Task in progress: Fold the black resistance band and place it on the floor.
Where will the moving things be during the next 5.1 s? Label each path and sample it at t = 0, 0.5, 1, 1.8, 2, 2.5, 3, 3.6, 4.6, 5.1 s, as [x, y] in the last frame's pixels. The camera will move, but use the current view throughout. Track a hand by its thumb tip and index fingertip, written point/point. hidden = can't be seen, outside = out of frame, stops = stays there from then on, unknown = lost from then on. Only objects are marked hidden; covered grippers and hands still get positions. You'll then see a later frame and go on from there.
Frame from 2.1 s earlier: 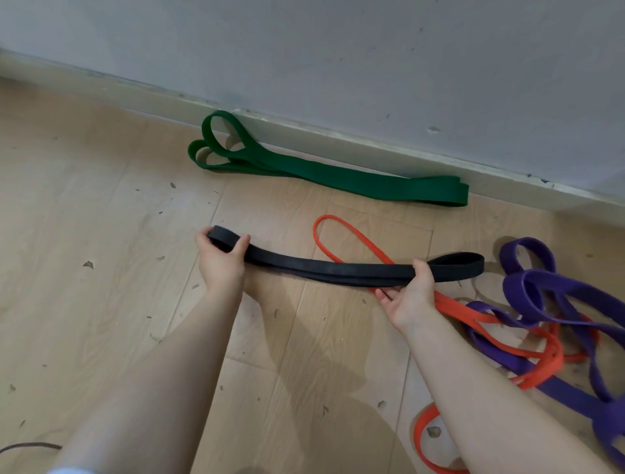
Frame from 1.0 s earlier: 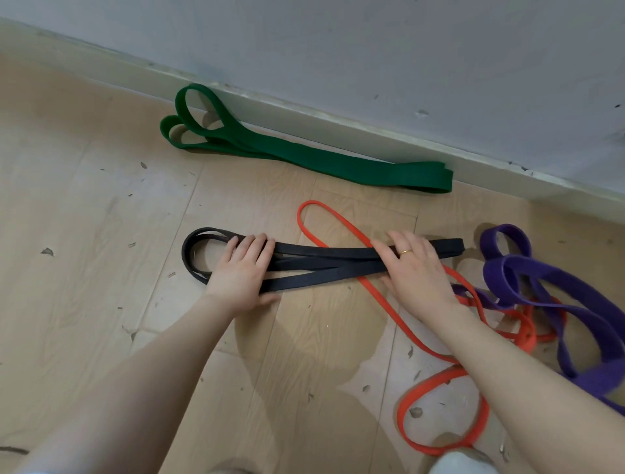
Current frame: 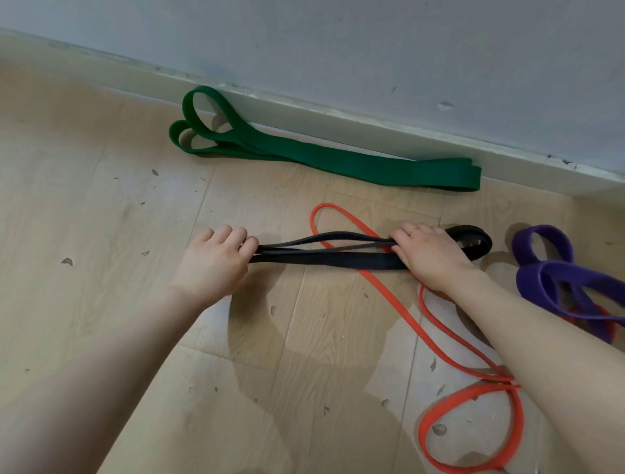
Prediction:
black resistance band: [337, 254] [332, 239] [325, 237] [310, 232] [320, 235] [333, 248] [326, 261] [320, 273] [290, 219] [286, 223]
left hand: [225, 258]/[235, 250] [242, 235]/[253, 216] [228, 233]/[240, 232] [218, 212]/[223, 199] [220, 243]/[234, 217] [283, 301]/[273, 283] [235, 315]/[241, 284] [225, 329]/[228, 286] [202, 247]/[186, 250] [195, 246]/[196, 210]
right hand: [391, 243]/[392, 237] [391, 228]/[393, 229] [387, 222]/[388, 224] [394, 230]/[380, 210] [405, 237]/[388, 201] [410, 263]/[408, 247] [420, 257]/[413, 255] [422, 253]/[414, 248] [394, 227]/[401, 223] [401, 224]/[399, 219]

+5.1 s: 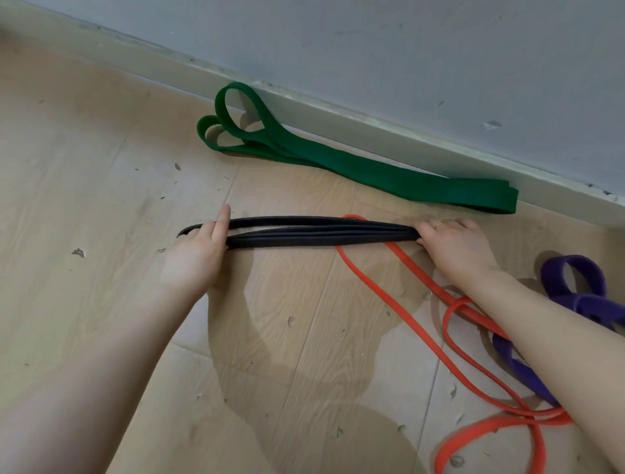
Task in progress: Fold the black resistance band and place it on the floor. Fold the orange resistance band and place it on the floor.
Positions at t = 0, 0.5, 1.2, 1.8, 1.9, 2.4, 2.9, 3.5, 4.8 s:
black resistance band: [317, 233] [326, 220] [352, 167] [350, 181] [344, 185] [346, 196] [377, 219] hidden hidden
orange resistance band: [464, 376] [464, 376] [464, 376] [464, 376] [464, 376] [464, 376] [464, 376] [512, 385] outside
left hand: [213, 247]/[217, 210] [219, 230]/[222, 218] [242, 159]/[236, 147] [238, 191]/[229, 184] [232, 186]/[228, 180] [229, 192]/[232, 169] [275, 211]/[275, 169] [524, 399]/[525, 334] outside
right hand: [428, 241]/[427, 236] [432, 235]/[434, 228] [425, 200]/[437, 192] [420, 225]/[429, 218] [426, 225]/[432, 219] [422, 235]/[430, 221] [428, 261]/[439, 230] [524, 363]/[520, 354] unknown

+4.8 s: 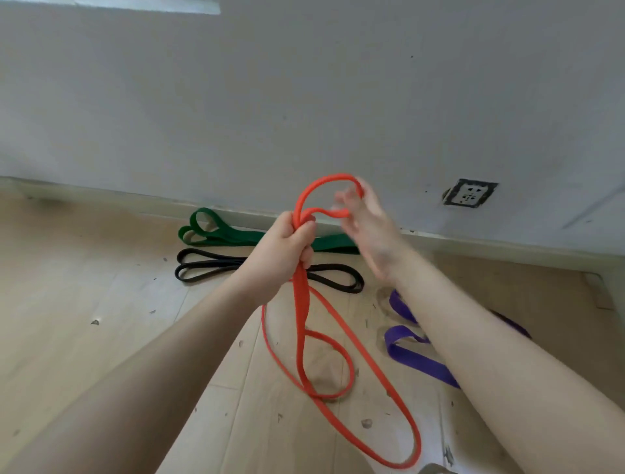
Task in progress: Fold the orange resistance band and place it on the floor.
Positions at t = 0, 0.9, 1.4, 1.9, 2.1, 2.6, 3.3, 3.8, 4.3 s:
orange resistance band: [301, 283] [322, 295] [327, 178] [299, 109] [288, 91] [280, 79] [305, 184] [281, 179] [266, 167]
left hand: [316, 221]/[318, 228] [302, 259]/[330, 272] [298, 81]/[321, 76] outside outside outside [281, 113]/[309, 122] [232, 124]/[248, 128] [206, 90]/[222, 97]
right hand: [339, 186]/[341, 180] [308, 240]/[309, 239] [340, 95]/[277, 142] [305, 75]/[271, 89] [289, 45]/[247, 58] [299, 28]/[264, 65] [270, 48]/[252, 80] [295, 182]/[291, 172] [271, 177]/[263, 162]

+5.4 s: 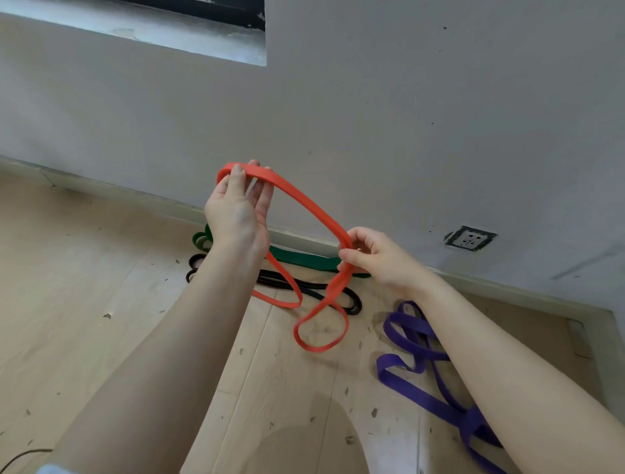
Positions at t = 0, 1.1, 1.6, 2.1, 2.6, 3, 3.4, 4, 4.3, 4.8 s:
orange resistance band: [308, 203] [338, 273] [317, 244] [290, 244] [278, 257] [269, 281] [259, 284] [286, 257] [279, 254] [302, 267]
left hand: [243, 168]/[249, 168] [339, 250]/[348, 257] [290, 212]/[301, 220] [249, 220]/[258, 222] [227, 236]/[236, 235] [205, 244]/[214, 244] [209, 246]/[218, 245] [224, 219]/[235, 220] [231, 216]/[242, 219] [294, 214]/[305, 225]
right hand: [337, 252]/[335, 252] [313, 224]/[314, 228] [334, 276]/[335, 261] [374, 297]/[370, 293] [383, 288]/[378, 282] [381, 320]/[376, 316] [395, 307]/[391, 304] [398, 309]/[388, 316] [392, 328]/[383, 329] [296, 244]/[293, 229]

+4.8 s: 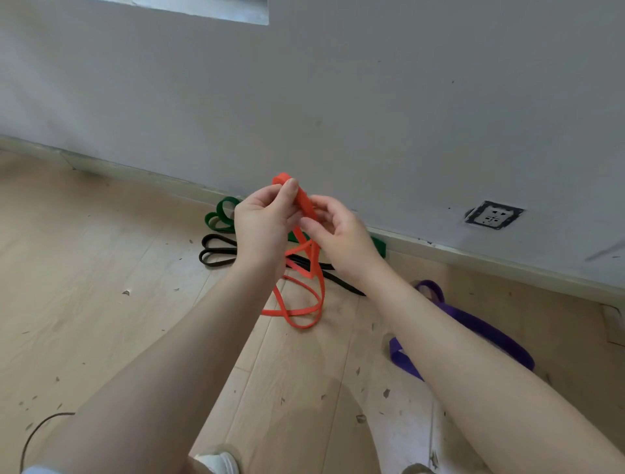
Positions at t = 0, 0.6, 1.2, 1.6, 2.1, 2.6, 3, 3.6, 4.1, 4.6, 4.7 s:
orange resistance band: [305, 239] [316, 192] [337, 195] [362, 147] [396, 75] [354, 130] [366, 70] [357, 182] [353, 189] [320, 238] [317, 235]
left hand: [296, 183]/[306, 194] [301, 208]/[303, 180] [342, 220]/[349, 207] [312, 147]/[321, 135] [396, 68]/[409, 33] [327, 162]/[340, 149] [332, 80]/[346, 60] [365, 140]/[383, 120] [364, 200]/[377, 191] [325, 206]/[336, 207] [323, 205]/[333, 211]
right hand: [298, 216]/[295, 200] [330, 181]/[315, 180] [370, 147]/[356, 144] [423, 197]/[412, 196] [396, 70]/[390, 50] [384, 57]/[378, 48] [387, 91]/[379, 97] [379, 35]/[361, 47] [404, 30]/[381, 35] [423, 164]/[368, 175] [373, 185]/[341, 194]

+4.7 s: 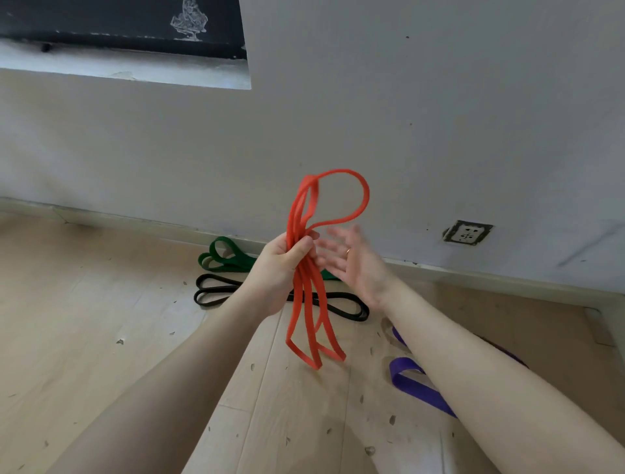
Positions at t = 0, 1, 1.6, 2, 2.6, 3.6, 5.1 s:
orange resistance band: [308, 264] [303, 268] [294, 283] [303, 276] [320, 259] [320, 158] [312, 207]
left hand: [310, 236]/[320, 241] [294, 248]/[300, 236] [281, 267]/[293, 261] [294, 259]/[309, 253] [315, 260]/[315, 220] [269, 173]/[281, 149] [315, 208]/[334, 200]
right hand: [352, 216]/[326, 226] [298, 281]/[299, 274] [288, 296]/[301, 293] [321, 243]/[298, 246] [315, 240]/[309, 234] [336, 171]/[342, 140] [312, 107]/[303, 86]

